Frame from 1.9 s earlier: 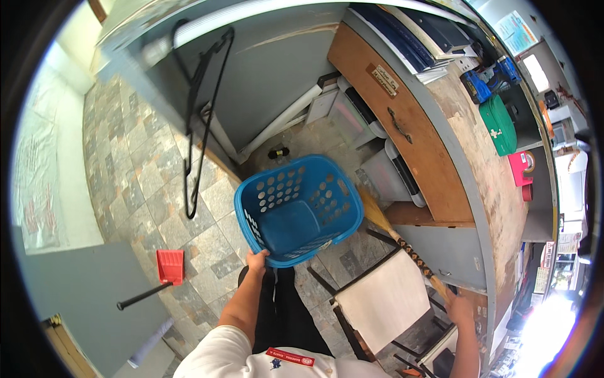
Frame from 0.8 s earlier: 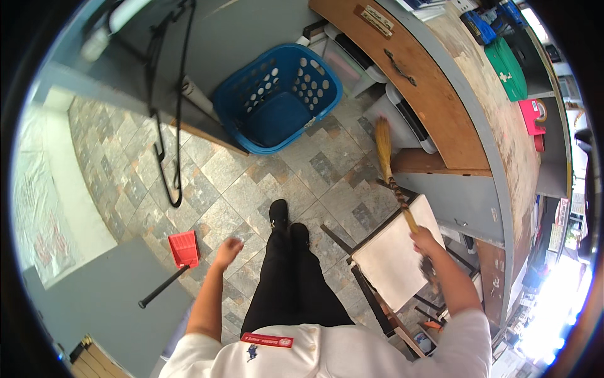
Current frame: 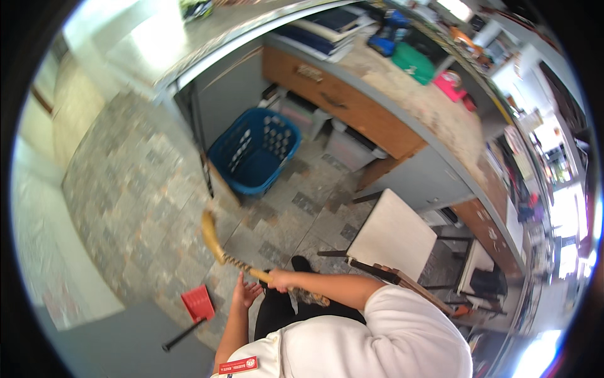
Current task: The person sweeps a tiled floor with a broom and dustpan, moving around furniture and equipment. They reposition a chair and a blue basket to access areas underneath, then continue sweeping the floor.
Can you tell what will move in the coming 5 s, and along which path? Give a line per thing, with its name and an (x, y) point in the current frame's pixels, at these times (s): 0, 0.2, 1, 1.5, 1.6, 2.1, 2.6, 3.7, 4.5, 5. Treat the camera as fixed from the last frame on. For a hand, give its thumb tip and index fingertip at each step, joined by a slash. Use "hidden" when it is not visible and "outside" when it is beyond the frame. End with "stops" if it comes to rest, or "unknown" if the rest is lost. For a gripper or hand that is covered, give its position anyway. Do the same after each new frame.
yellow grass broom: (231, 261) (224, 244) (223, 282) (215, 285) (208, 283) (192, 278) (195, 284) (139, 308) (157, 292) (150, 186)
chair with white seat and wooden back: (392, 238) (392, 238) (395, 242) (380, 241) (376, 240) (347, 218) (334, 190) (293, 193) stops
red dustpan with long black handle: (198, 304) (198, 304) (198, 304) (198, 304) (198, 304) (198, 304) (198, 304) (198, 304) (214, 327) (198, 319)
left hand: (245, 274)/(249, 281) (249, 252)/(249, 253) (226, 282)/(226, 284) (222, 285)/(223, 288) (218, 285)/(219, 288) (203, 282)/(204, 286) (201, 290)/(205, 295) (167, 318)/(167, 321) (243, 374)/outside (223, 368)/(229, 374)
right hand: (269, 286)/(273, 288) (298, 278)/(301, 268) (387, 281)/(384, 289) (369, 278)/(365, 282) (361, 278)/(358, 282) (337, 263)/(337, 267) (327, 233)/(329, 239) (176, 302)/(174, 298) (162, 270)/(163, 267) (162, 180)/(164, 178)

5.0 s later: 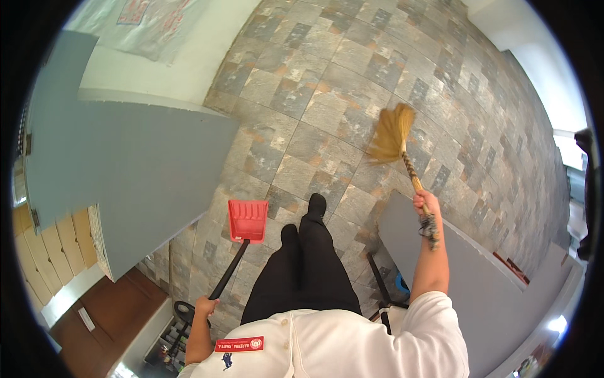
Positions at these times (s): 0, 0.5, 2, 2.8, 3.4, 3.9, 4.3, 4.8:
yellow grass broom: (407, 161) (283, 143) (240, 71) (449, 67) (256, 14) (371, 41) (415, 9) outside
red dustpan with long black handle: (247, 221) (253, 209) (247, 99) outside outside outside outside outside
left hand: (218, 301)/(214, 304) (206, 268)/(203, 270) (204, 203)/(197, 206) (207, 92)/(201, 101) (198, 74)/(188, 83) (199, 51)/(188, 58) (204, 23)/(198, 30) (214, 7)/(203, 12)
right hand: (418, 192)/(419, 192) (306, 190)/(306, 185) (261, 80)/(264, 82) (454, 103)/(451, 107) (278, 23)/(282, 26) (400, 66)/(399, 68) (398, 29)/(399, 30) outside

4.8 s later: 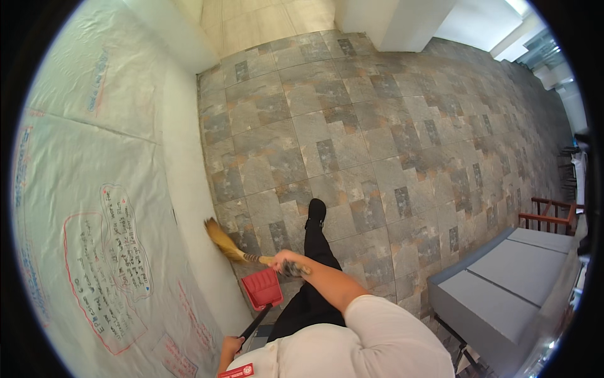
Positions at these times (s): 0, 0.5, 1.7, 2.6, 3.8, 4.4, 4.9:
yellow grass broom: (249, 257) (384, 156) (290, 108) (216, 88) (268, 22) (223, 37) (221, 13)
red dustpan with long black handle: (262, 289) (259, 239) (219, 179) (222, 129) (215, 69) (206, 60) (217, 54)
left hand: (244, 336)/(241, 344) (223, 288)/(221, 296) (181, 217)/(178, 227) (178, 165)/(177, 174) (181, 87)/(176, 94) (173, 74)/(168, 82) (174, 68)/(169, 76)
right hand: (271, 265)/(276, 267) (406, 174)/(408, 179) (324, 123)/(326, 127) (238, 105)/(243, 107) (290, 28)/(293, 31) (236, 43)/(236, 44) (234, 22)/(233, 23)

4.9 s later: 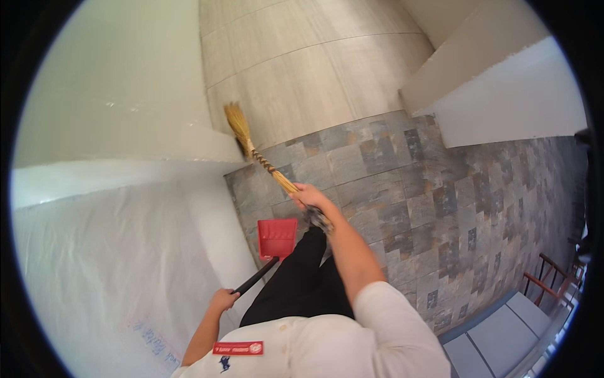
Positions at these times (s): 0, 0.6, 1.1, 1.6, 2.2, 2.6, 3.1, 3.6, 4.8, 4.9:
yellow grass broom: (261, 161) (426, 192) (369, 195) (466, 219) (498, 266) (504, 259) (510, 251) (524, 259) (522, 275) (523, 281)
red dustpan with long black handle: (277, 239) (279, 226) (303, 222) (389, 209) (472, 191) (484, 197) (497, 193) (507, 198) (520, 236) (521, 238)
left hand: (238, 295)/(235, 298) (236, 273)/(230, 277) (252, 258)/(243, 266) (344, 243)/(333, 247) (452, 190)/(441, 186) (475, 180)/(468, 176) (499, 169)/(497, 170) (508, 178)/(507, 180) (538, 214)/(535, 214) (538, 216)/(536, 216)
right hand: (294, 198)/(292, 196) (425, 220)/(425, 221) (384, 261)/(383, 249) (459, 254)/(457, 255) (471, 319)/(466, 317) (407, 316)/(400, 314) (502, 263)/(500, 265) (512, 287)/(509, 285) (514, 279)/(514, 277) (514, 288)/(512, 286)

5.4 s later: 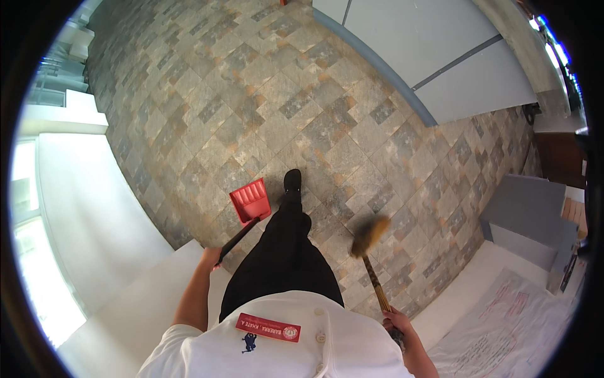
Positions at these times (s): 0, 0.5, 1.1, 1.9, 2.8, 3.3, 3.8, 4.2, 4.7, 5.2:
yellow grass broom: (369, 267) (376, 201) (270, 87) (411, 210) (363, 71) (435, 143) (321, 45) (251, 10) (342, 22) outside
red dustpan with long black handle: (250, 202) (255, 161) (245, 165) (269, 144) (298, 134) (287, 118) (272, 90) (246, 83) (241, 83) (244, 73)
left hand: (220, 249)/(221, 259) (211, 215)/(214, 225) (206, 218)/(211, 226) (231, 182)/(232, 189) (242, 179)/(245, 188) (254, 161)/(259, 170) (241, 133)/(244, 141) (229, 123)/(234, 131) (236, 116)/(242, 122) (244, 98)/(252, 104)
right hand: (384, 309)/(384, 308) (373, 218)/(374, 219) (286, 122)/(284, 119) (429, 228)/(428, 232) (392, 121)/(386, 116) (453, 155)/(454, 156) (334, 63)/(335, 65) (292, 17)/(295, 16) (372, 12)/(372, 14) outside

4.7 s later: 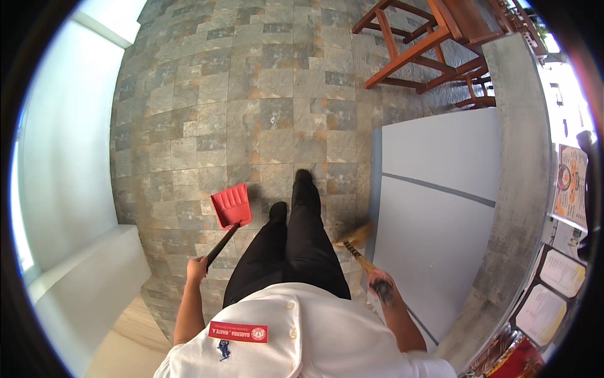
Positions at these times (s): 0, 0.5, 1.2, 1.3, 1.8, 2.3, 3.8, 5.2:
yellow grass broom: (351, 249) (325, 102) (246, 180) (256, 209) (284, 85) (260, 44) (239, 65) (252, 35)
red dustpan with long black handle: (231, 207) (241, 200) (232, 249) (226, 269) (221, 268) (194, 211) (173, 202) (169, 226)
left hand: (205, 257)/(208, 260) (215, 267)/(219, 270) (235, 346)/(239, 346) (241, 358)/(245, 356) (244, 346)/(248, 345) (203, 298)/(207, 297) (170, 266)/(176, 269) (211, 280)/(218, 273)
right hand: (378, 270)/(375, 275) (333, 119)/(336, 122) (317, 182)/(307, 179) (304, 200)/(300, 201) (320, 80)/(319, 79) (329, 58)/(322, 54) (259, 109)/(261, 104) (306, 40)/(301, 39)

